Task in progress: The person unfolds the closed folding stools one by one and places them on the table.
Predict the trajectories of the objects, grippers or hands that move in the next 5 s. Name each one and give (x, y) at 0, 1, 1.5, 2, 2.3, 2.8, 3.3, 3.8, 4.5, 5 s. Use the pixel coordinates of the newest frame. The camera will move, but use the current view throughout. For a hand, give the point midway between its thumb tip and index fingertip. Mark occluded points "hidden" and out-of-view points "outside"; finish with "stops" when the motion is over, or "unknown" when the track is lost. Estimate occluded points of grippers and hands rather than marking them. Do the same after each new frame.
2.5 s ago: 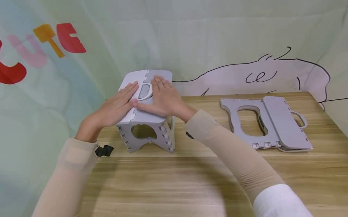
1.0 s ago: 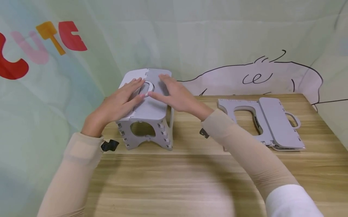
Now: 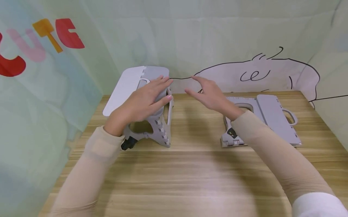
left hand: (166, 89) (200, 108) (213, 118) (224, 130) (228, 136) (229, 142) (229, 144) (231, 146) stops
right hand: (182, 83) (217, 86) (233, 88) (248, 92) (256, 93) (271, 99) (278, 105) (280, 111) (281, 113) (283, 113)

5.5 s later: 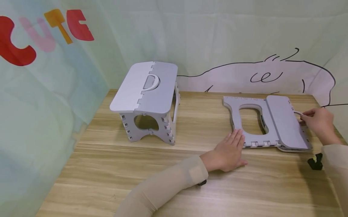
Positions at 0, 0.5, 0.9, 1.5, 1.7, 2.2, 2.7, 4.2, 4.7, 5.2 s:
gray plastic folding stool: (271, 122) (272, 122) (272, 121) (273, 119) (273, 118) (272, 117) (272, 115) (267, 109) (264, 106) (260, 103)
right hand: (294, 116) (297, 114) (299, 113) (302, 111) (303, 109) (304, 106) (304, 100) (301, 85) (297, 79) (290, 72)

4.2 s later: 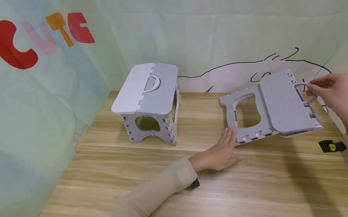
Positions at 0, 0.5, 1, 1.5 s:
gray plastic folding stool: (268, 108) (265, 105) (261, 103) (256, 101)
right hand: (302, 84) (297, 78) (291, 71) (283, 67)

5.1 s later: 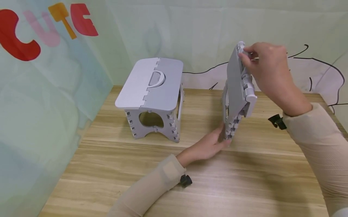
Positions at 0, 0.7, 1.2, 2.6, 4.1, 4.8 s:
right hand: (234, 54) (234, 55) (234, 54) (244, 92) (225, 125) (229, 126)

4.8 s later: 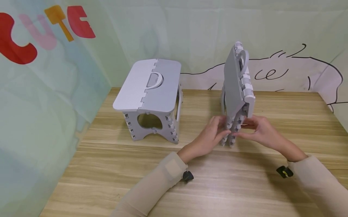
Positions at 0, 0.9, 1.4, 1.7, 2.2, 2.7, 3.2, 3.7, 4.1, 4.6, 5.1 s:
gray plastic folding stool: (237, 94) (239, 95) (240, 95) (241, 95) (243, 96) (244, 96) (245, 96) (247, 97) (247, 97) stops
right hand: (228, 126) (234, 127) (237, 128) (239, 128) (241, 127) (244, 128) (246, 129) (249, 131) (251, 131) (253, 131) (254, 131)

